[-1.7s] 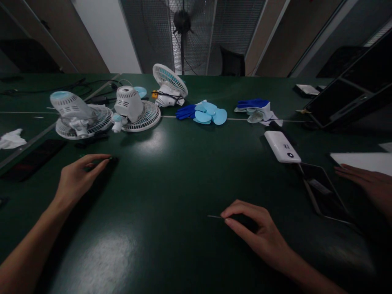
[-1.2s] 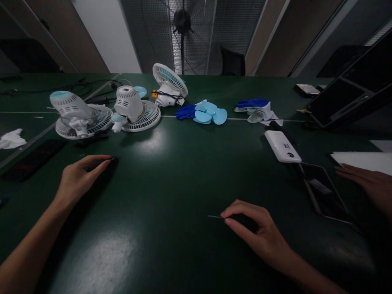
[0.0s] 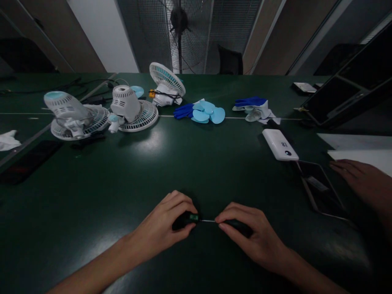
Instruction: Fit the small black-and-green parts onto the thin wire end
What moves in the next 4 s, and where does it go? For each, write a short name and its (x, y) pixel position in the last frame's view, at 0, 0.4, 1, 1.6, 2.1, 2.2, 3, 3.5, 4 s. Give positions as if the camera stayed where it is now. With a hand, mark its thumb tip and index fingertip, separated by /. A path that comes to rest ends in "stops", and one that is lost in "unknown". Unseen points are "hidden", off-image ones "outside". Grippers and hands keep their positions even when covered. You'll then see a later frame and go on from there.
small black plastic housing: (194, 219) (193, 220) (183, 216) (105, 163) stops
small green circuit board: (194, 217) (194, 219) hidden hidden (73, 172) hidden hidden hidden (103, 164)
left hand: (192, 226)/(199, 214) (194, 225)/(199, 218) (179, 221)/(191, 215) (105, 169)/(103, 160) (94, 170)/(90, 167) (96, 167)/(91, 164) (105, 166)/(101, 162) stops
right hand: (221, 225)/(215, 224) (220, 225)/(213, 225) (224, 217)/(218, 216) stops

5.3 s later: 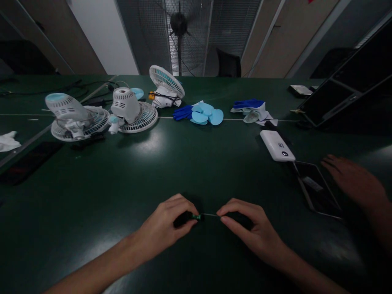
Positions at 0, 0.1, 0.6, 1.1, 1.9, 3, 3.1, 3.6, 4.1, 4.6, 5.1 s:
small black plastic housing: (198, 218) (199, 217) (197, 217) (195, 216) (187, 203) (112, 159) stops
small green circuit board: (197, 217) (197, 217) (197, 217) (196, 216) hidden hidden hidden hidden hidden hidden (111, 157)
left hand: (195, 223)/(200, 219) (195, 222)/(199, 218) (194, 221)/(199, 214) (195, 221)/(198, 216) (177, 212)/(187, 203) (102, 165)/(100, 162) (100, 163)/(98, 160) (106, 160)/(104, 153) (114, 160)/(114, 155) (112, 160)/(110, 154) (112, 160)/(109, 155)

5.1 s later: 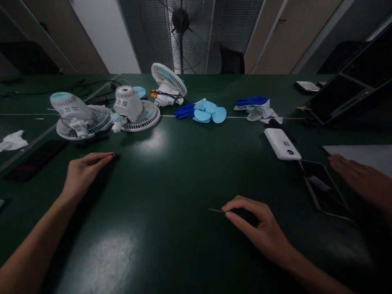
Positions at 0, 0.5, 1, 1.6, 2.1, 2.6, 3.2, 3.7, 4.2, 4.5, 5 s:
small black plastic housing: (115, 158) (113, 159) (114, 159) (200, 215) (200, 216) (200, 217) (208, 253) (128, 162) (116, 159) stops
small green circuit board: (113, 155) hidden hidden (198, 214) (200, 216) (200, 218) hidden hidden hidden hidden (108, 156)
left hand: (114, 158)/(112, 154) (114, 159)/(111, 156) (115, 160)/(112, 157) (199, 218)/(204, 215) (196, 222)/(204, 214) (196, 221)/(203, 217) (201, 253)/(212, 247) (127, 169)/(128, 160) (108, 163)/(112, 157) (107, 163)/(108, 159) (108, 160)/(105, 154)

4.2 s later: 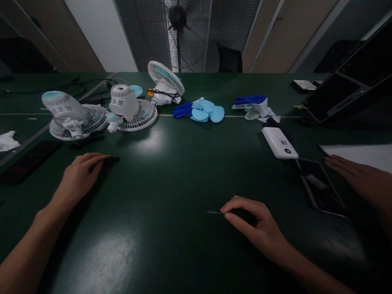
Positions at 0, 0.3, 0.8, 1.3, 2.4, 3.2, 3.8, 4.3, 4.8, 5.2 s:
small black plastic housing: (112, 159) (112, 160) (112, 160) (112, 160) (112, 160) (111, 162) (129, 166) (199, 214) stops
small green circuit board: hidden hidden (103, 156) hidden (112, 158) (109, 160) (149, 184) (199, 214) stops
left hand: (104, 164)/(108, 157) (103, 164)/(104, 160) (104, 161)/(100, 155) (109, 160)/(108, 153) (110, 161)/(110, 156) (109, 163)/(107, 158) (129, 168)/(129, 164) (200, 219)/(207, 214) (194, 219)/(203, 207) (193, 217)/(202, 205)

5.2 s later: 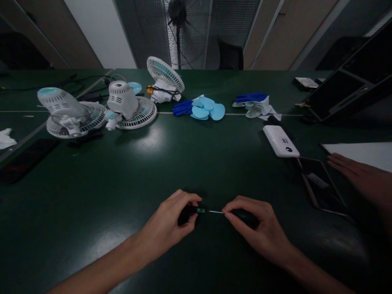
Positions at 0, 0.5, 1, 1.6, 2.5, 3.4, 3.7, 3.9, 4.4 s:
small black plastic housing: (200, 211) (201, 214) (180, 195) (97, 160) stops
small green circuit board: (201, 211) (195, 214) hidden hidden hidden (76, 167) hidden hidden hidden
left hand: (193, 216)/(203, 204) (197, 220)/(206, 205) (168, 200)/(179, 193) (97, 166)/(91, 156) (85, 171)/(83, 167) (77, 171)/(77, 163) (79, 171)/(79, 164) unknown

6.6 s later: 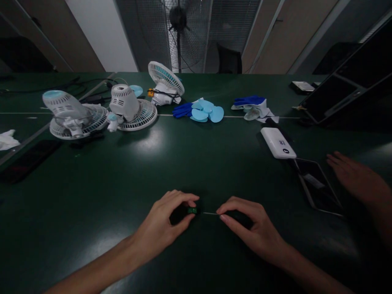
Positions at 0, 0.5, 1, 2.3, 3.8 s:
small black plastic housing: (192, 211) (194, 213) (195, 215) (107, 167) (109, 168)
small green circuit board: (192, 211) (193, 212) (187, 213) (97, 173) (107, 165)
left hand: (191, 214)/(199, 200) (191, 217)/(199, 209) (193, 219)/(199, 215) (98, 178)/(97, 169) (106, 170)/(104, 164)

